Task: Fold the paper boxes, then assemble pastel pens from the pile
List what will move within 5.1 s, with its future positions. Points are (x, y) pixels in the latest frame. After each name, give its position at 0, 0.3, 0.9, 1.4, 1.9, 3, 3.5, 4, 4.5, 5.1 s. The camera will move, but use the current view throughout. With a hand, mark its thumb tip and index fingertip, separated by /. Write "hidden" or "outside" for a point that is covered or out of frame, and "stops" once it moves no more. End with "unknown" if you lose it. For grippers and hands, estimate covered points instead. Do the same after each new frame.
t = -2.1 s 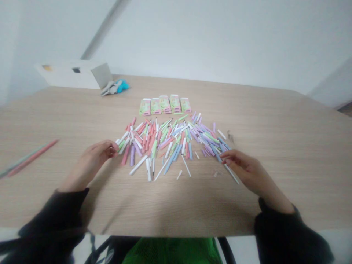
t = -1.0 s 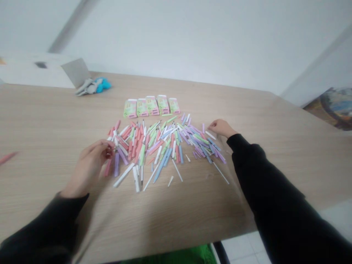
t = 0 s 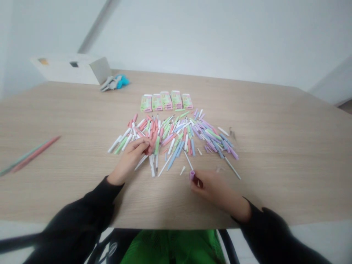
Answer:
purple pen rear barrel: (192, 176) (198, 182) (197, 181) (216, 173) (215, 184) (247, 140) stops
left hand: (151, 144)/(152, 149) (155, 147)/(156, 152) (159, 151)/(160, 158) (158, 152)/(159, 159) (159, 152)/(158, 159) (160, 154)/(159, 160) (177, 161)/(177, 162) (186, 159)/(179, 174) (180, 154)/(178, 165) (183, 157)/(184, 161)
right hand: (193, 181)/(195, 186) (195, 188)/(198, 194) (199, 188)/(196, 190) (218, 180)/(211, 171) (214, 188)/(205, 186) (251, 143)/(251, 140) (231, 144)/(229, 146) (201, 149)/(195, 150) (207, 147)/(207, 151) (205, 141)/(208, 145)

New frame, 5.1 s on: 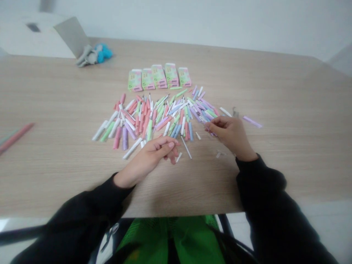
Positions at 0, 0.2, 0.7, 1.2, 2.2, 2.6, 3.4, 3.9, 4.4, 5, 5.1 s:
purple pen rear barrel: (252, 122) (252, 122) (252, 122) (252, 122) (252, 122) (252, 122) (252, 122) (252, 122) (252, 122) (253, 129) (251, 129)
small purple pen plunger: (207, 128) (204, 131) (186, 143) (185, 144) (183, 151) (182, 150) (180, 149) (225, 121) (249, 123) hidden hidden
left hand: (177, 144)/(179, 148) (179, 145)/(181, 150) (181, 148)/(184, 155) (181, 149)/(180, 160) (181, 151)/(180, 163) (182, 153)/(182, 157) (182, 151)/(177, 164) (178, 144)/(178, 157) (179, 144)/(179, 159) (179, 148)/(177, 162) (179, 150)/(176, 164)
right hand: (205, 123)/(208, 128) (201, 130)/(199, 117) (185, 142)/(186, 139) (186, 145)/(185, 142) (185, 150)/(184, 152) (182, 149)/(182, 152) (181, 147)/(183, 153) (229, 117)/(224, 120) (251, 124)/(251, 128) (253, 126)/(249, 127) (250, 127)/(246, 128)

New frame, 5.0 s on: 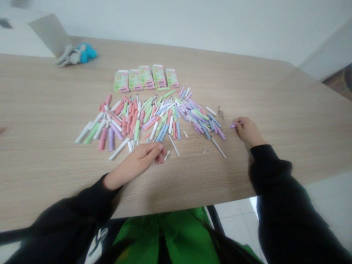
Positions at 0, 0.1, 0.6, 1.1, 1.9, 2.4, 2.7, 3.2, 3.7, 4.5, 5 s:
purple pen rear barrel: (235, 125) (233, 126) (232, 126) (233, 127) (116, 152) (120, 145) (122, 146) (122, 147) (128, 148) (118, 157) (112, 158)
small purple pen plunger: hidden hidden hidden hidden hidden (154, 141) (158, 142) (161, 139) (168, 129) (172, 125) (168, 127)
left hand: (164, 145)/(164, 159) (165, 147)/(163, 161) (165, 147)/(162, 162) (165, 146)/(164, 159) (150, 136)/(152, 137) (153, 137)/(151, 150) (155, 140)/(151, 150) (159, 144)/(155, 151) (153, 149)/(157, 151) (152, 143)/(158, 130) (156, 144)/(162, 147)
right hand: (237, 123)/(233, 125) (234, 124)/(230, 125) (231, 124)/(232, 125) (237, 121)/(234, 119) (151, 127)/(156, 125) (152, 143)/(158, 142) (157, 136)/(149, 140) (159, 134)/(162, 126) (161, 131)/(162, 134) (167, 122)/(169, 126) (164, 123)/(167, 128)

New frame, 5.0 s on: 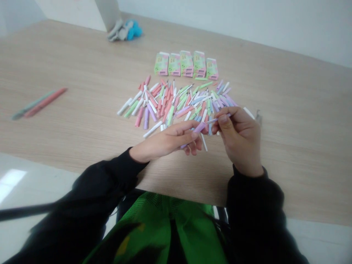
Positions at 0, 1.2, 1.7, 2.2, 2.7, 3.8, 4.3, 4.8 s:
purple pen rear barrel: (194, 134) (194, 127) (189, 123) (191, 124) (190, 126) (194, 135) (184, 134) (181, 141)
small purple pen plunger: (220, 118) (204, 117) hidden hidden hidden hidden hidden hidden
white ink refill: (204, 142) (204, 142) (204, 142) (204, 142) (205, 141) (248, 108) (209, 122) (206, 131)
left hand: (201, 134)/(205, 138) (201, 126)/(202, 132) (195, 124)/(201, 124) (197, 125)/(199, 135) (197, 127)/(199, 133) (200, 138)/(205, 141) (196, 128)/(189, 142) (192, 132)/(191, 142)
right hand: (219, 113)/(215, 119) (206, 125)/(201, 114) (245, 137)/(241, 135) (216, 137)/(217, 142) (204, 139)/(205, 144) (221, 114)/(224, 121) (193, 128)/(198, 134) (250, 135)/(248, 133)

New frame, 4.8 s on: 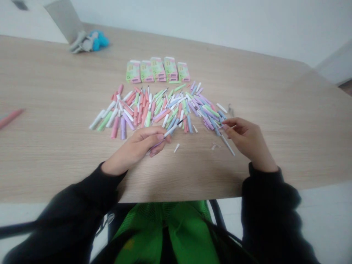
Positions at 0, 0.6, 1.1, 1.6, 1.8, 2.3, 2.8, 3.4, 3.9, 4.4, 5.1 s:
purple pen rear barrel: (156, 145) (157, 145) (165, 147) (166, 150) (167, 150) (158, 143) (157, 144) (154, 145) (159, 143) (159, 144) (164, 145)
white ink refill: (169, 132) (173, 127) (181, 139) (181, 141) (181, 140) (172, 129) (172, 127) (166, 126) (169, 129) (169, 132) hidden
small metal pen spring: hidden (231, 126) (205, 129) (198, 134) (191, 137) hidden hidden hidden hidden hidden hidden
purple tapered pen front barrel: (230, 131) (230, 131) (230, 131) (230, 131) (230, 131) (230, 131) (229, 129) (238, 118) (208, 103) (199, 106) (177, 122)
left hand: (165, 135)/(167, 144) (164, 132)/(158, 148) (176, 143)/(166, 156) (178, 146)/(171, 158) (177, 146)/(170, 158) (168, 133)/(159, 149) (166, 131)/(158, 148) (166, 129)/(162, 144) (169, 133)/(162, 148) (170, 134)/(163, 149) (175, 143)/(178, 147)
right hand: (221, 128)/(220, 126) (232, 128)/(229, 128) (213, 130)/(210, 130) (200, 134)/(198, 138) (194, 137)/(190, 136) (234, 131)/(232, 131) (230, 134)/(232, 136) (237, 121)/(237, 110) (205, 104)/(198, 106) (196, 108)/(188, 111) (176, 125)/(177, 129)

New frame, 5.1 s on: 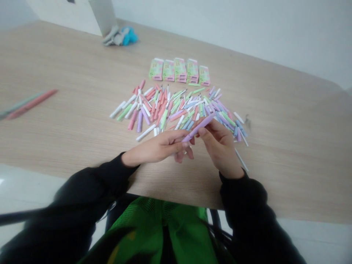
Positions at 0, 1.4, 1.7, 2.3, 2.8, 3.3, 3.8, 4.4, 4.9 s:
purple pen rear barrel: (181, 145) (181, 137) (180, 137) (180, 138) (175, 146) (176, 150) (174, 148) (181, 138) (183, 140)
purple tapered pen front barrel: (202, 125) (206, 131) (202, 130) (200, 130) (198, 131) (197, 131) (199, 131) (201, 131) (202, 133)
left hand: (193, 145)/(194, 150) (191, 141)/(190, 144) (188, 135)/(185, 143) (187, 136)/(185, 144) (187, 132)/(188, 143) (189, 138)/(190, 152) (188, 136)/(188, 153) (190, 140)/(188, 148) (190, 142)/(188, 150)
right hand: (199, 128)/(197, 132) (197, 135)/(196, 131) (194, 134)/(193, 132) (192, 135)/(191, 134) (191, 135)/(191, 135) (190, 137)/(191, 136) (191, 135)/(192, 135) (193, 134)/(194, 135) (194, 135)/(195, 135)

